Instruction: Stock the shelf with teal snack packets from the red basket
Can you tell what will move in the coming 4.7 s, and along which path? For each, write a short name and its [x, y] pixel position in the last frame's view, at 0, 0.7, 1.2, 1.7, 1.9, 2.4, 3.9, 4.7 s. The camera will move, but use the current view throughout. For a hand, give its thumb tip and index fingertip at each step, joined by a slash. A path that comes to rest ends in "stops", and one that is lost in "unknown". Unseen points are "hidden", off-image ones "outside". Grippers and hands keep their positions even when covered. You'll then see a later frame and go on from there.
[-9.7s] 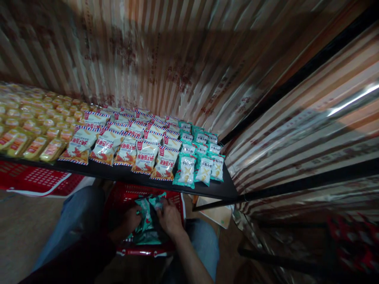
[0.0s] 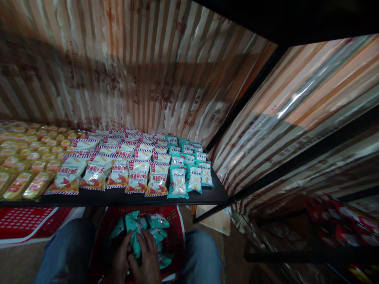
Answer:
teal snack packet: [137, 241] [143, 238] [140, 239] [138, 241] [143, 244] [171, 224] [193, 203] [199, 207]
left hand: [133, 232]/[135, 236] [133, 233]/[134, 234] [128, 230]/[129, 225] [132, 230]/[130, 228] [143, 227]/[139, 225] [169, 213]/[166, 211] [191, 198]/[180, 191] [191, 196]/[190, 196]
right hand: [133, 255]/[137, 234] [154, 235]/[152, 230] unknown

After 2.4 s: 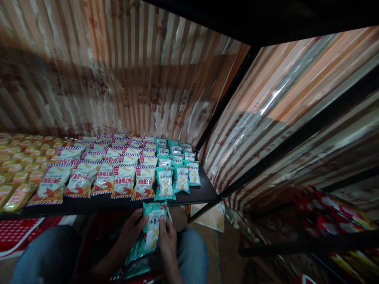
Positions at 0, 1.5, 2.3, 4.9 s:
teal snack packet: [153, 226] [176, 204] [180, 208] [199, 201]
left hand: [150, 215]/[150, 214] [174, 199]/[166, 193] [173, 198]/[174, 197] [189, 197]/[188, 191]
right hand: [162, 216]/[155, 215] [186, 200]/[181, 198] [193, 210]/[186, 202] [201, 216]/[205, 204]

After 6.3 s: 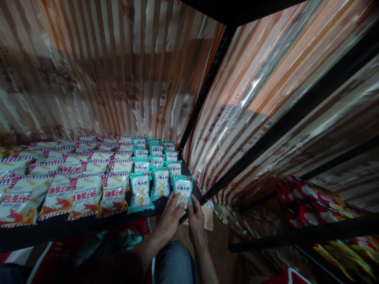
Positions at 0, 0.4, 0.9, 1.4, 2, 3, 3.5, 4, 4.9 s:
teal snack packet: [182, 192] [180, 188] [181, 187] [181, 186] [183, 185] [181, 182] stops
left hand: [185, 204]/[181, 195] [185, 200]/[182, 193] [185, 200]/[180, 192] [186, 199]/[183, 191] [185, 195]/[187, 190] [185, 199]/[186, 187] [168, 201]/[172, 191] stops
right hand: [189, 201]/[190, 194] [188, 198]/[189, 191] [187, 194]/[190, 187] [182, 192]/[191, 184] [184, 194]/[189, 186] [181, 189]/[187, 182] [180, 187]/[187, 180] stops

